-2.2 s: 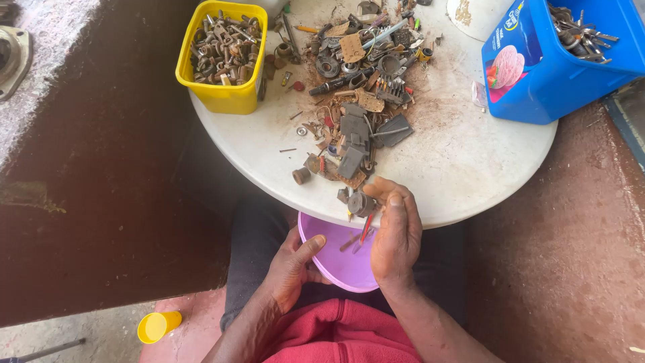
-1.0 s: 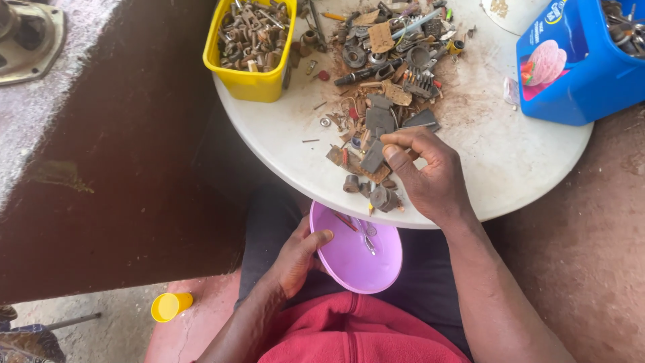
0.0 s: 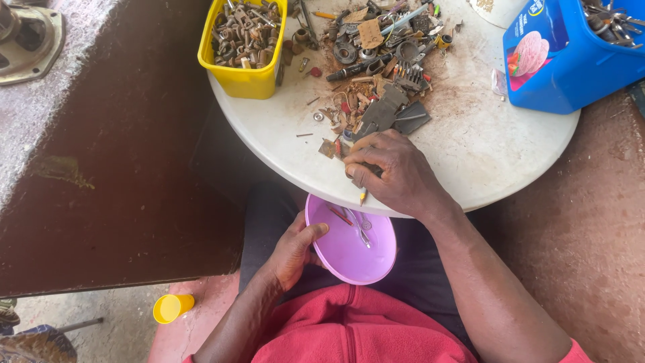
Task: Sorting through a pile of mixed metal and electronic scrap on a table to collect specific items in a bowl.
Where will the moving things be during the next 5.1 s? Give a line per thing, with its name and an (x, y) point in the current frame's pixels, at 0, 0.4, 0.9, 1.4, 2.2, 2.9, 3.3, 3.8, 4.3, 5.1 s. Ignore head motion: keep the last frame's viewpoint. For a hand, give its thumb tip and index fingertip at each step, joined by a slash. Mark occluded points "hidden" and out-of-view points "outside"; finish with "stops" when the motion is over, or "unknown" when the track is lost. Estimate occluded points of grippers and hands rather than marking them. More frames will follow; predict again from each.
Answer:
purple plastic bowl: (352, 241) (351, 241) (341, 247) (338, 248) (345, 241) (349, 242) (347, 244) (349, 242) (346, 242) (330, 243)
long red stick: (341, 215) (338, 215) (338, 216) (388, 178) (470, 116) (476, 122) stops
gray cylindrical part: (380, 185) (380, 185) (380, 185) (380, 185) (380, 185) (383, 180) (361, 235) (353, 219) hidden hidden
gray notched plastic plate: (381, 113) (381, 113) (381, 113) (381, 113) (381, 113) (381, 113) (381, 113) (381, 113) (377, 131) (354, 189)
short red cylinder: hidden hidden hidden hidden hidden hidden hidden (337, 148) (332, 162) (326, 177)
right hand: (343, 165)/(345, 166) (351, 160)/(350, 166) (345, 239)/(344, 241) (338, 228)/(340, 225) (474, 121)/(475, 124) (380, 199)/(371, 169) (367, 249)/(347, 222) (331, 193)/(345, 142) (340, 182)/(341, 171) (330, 238)/(331, 236)

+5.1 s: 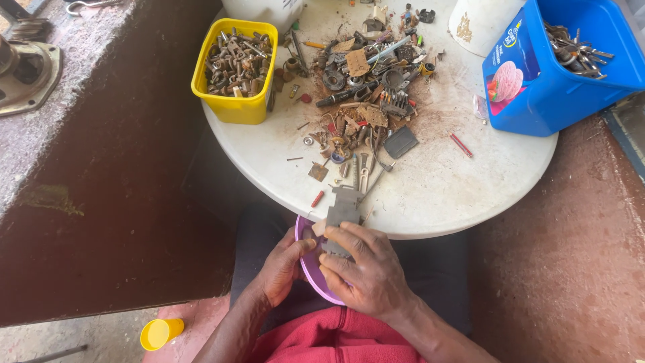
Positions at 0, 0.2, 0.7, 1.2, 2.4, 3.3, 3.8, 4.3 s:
purple plastic bowl: (322, 264) (323, 261) (338, 264) stops
gray notched plastic plate: (343, 214) (338, 239) (330, 247) (332, 247) (324, 248) stops
green pencil stub: hidden (352, 211) (347, 213) (333, 222) hidden hidden hidden hidden
right hand: (321, 260)/(322, 259) (322, 282)/(324, 283) (354, 242)/(359, 237) (369, 196)/(373, 172) (343, 198)/(339, 187) (330, 159)/(337, 163) (342, 152)/(343, 152) (304, 151)/(307, 155)

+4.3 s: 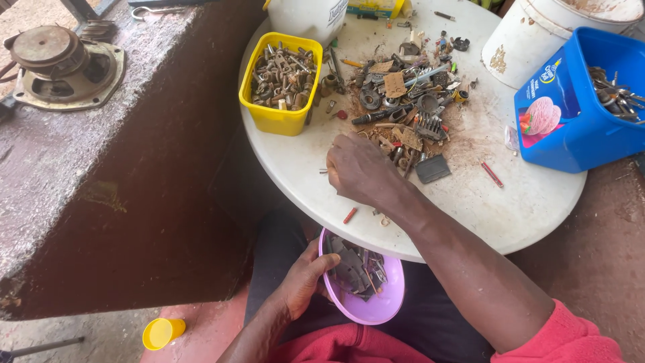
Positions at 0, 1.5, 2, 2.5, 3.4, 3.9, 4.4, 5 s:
slotted metal link: (396, 209) (396, 209) (396, 209) (396, 209) (396, 209) (396, 209) (396, 209) (383, 217)
right hand: (335, 167)/(337, 171) (342, 144)/(344, 150) (497, 27)/(495, 30) outside (437, 166)/(431, 155) (445, 172)/(440, 160) (401, 151)/(385, 152) (391, 210)/(384, 208)

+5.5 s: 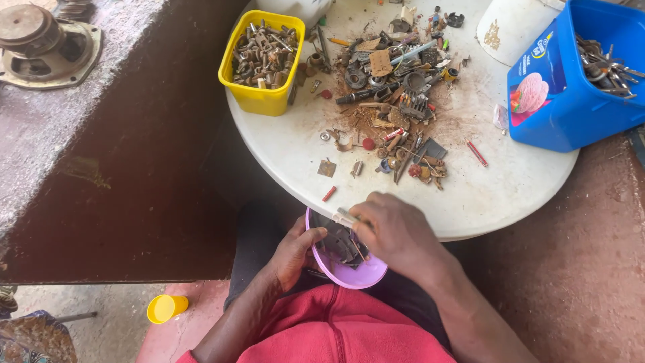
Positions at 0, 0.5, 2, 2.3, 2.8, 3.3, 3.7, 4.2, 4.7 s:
purple plastic bowl: (346, 251) (344, 251) (341, 254) (336, 252) (353, 259) stops
dark square plate: (432, 151) (432, 151) (432, 151) (432, 151) (432, 151) (432, 151) (432, 151) (402, 193) (371, 236)
slotted metal link: (343, 221) (346, 246) (344, 250) (341, 246) (362, 265) (361, 264) (364, 266) stops
short red cylinder: (329, 194) hidden hidden hidden (372, 274) (373, 274) (377, 277) (376, 276) hidden
small brown square plate: (326, 168) hidden (341, 261) (342, 259) (349, 272) stops
left hand: (326, 231)/(323, 214) (324, 229)/(322, 216) (325, 229)/(330, 218) (324, 228)/(329, 214) (330, 234)/(334, 220) (329, 233)/(333, 220) (334, 235)/(339, 222) (336, 238)/(338, 219) (333, 236)/(338, 225)
right hand: (357, 223)/(353, 217) (322, 182)/(319, 175) (350, 217)/(341, 207) (347, 231)/(337, 217) (424, 211)/(415, 195) (421, 175)/(424, 153) (447, 202)/(442, 161) (427, 215)/(405, 192) (400, 254)/(380, 228)

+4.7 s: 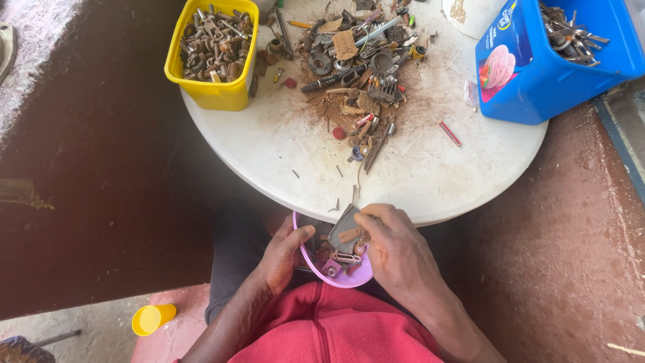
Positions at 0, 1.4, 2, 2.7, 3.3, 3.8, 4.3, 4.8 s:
long red stick: (450, 133) (450, 133) (450, 133) (450, 133) (448, 131) (399, 170) (333, 249) (325, 264)
red battery: (365, 120) (358, 160) (348, 190) (341, 212) (329, 242) stops
right hand: (379, 243)/(356, 218) (389, 175)/(361, 151) (376, 201)/(345, 186) (366, 223)/(340, 210) (451, 145)/(454, 127) (415, 179)/(398, 166) (355, 243)/(340, 234) (367, 258)/(364, 257)

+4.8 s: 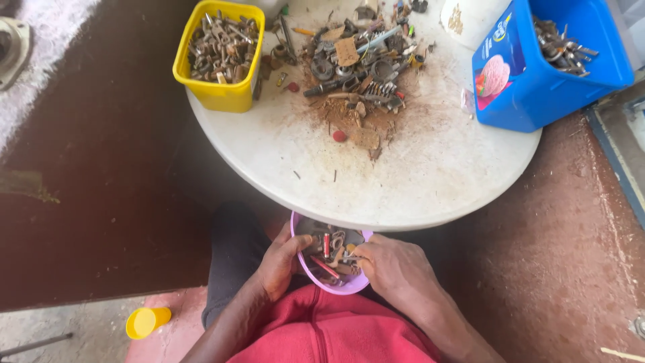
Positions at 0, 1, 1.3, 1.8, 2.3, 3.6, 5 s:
long red stick: (324, 267) (331, 261) (333, 260) (335, 257) (342, 261) hidden hidden
black metal shaft: (324, 88) (319, 91) (334, 118) (407, 101) (386, 159) (331, 239) (342, 245)
brown perforated board: (347, 51) (347, 51) (347, 51) (347, 51) (347, 51) (347, 51) (336, 80)
left hand: (310, 242)/(314, 224) (307, 236)/(308, 210) (310, 234)/(312, 210) (312, 232)/(314, 213) (318, 236)/(320, 216) (319, 247)/(318, 219) (312, 233)/(310, 212)
right hand: (366, 262)/(363, 262) (338, 96)/(327, 82) (349, 119)/(341, 107) (391, 109)/(408, 98) (378, 176)/(378, 146) (333, 250)/(347, 221) (348, 83)/(351, 69)

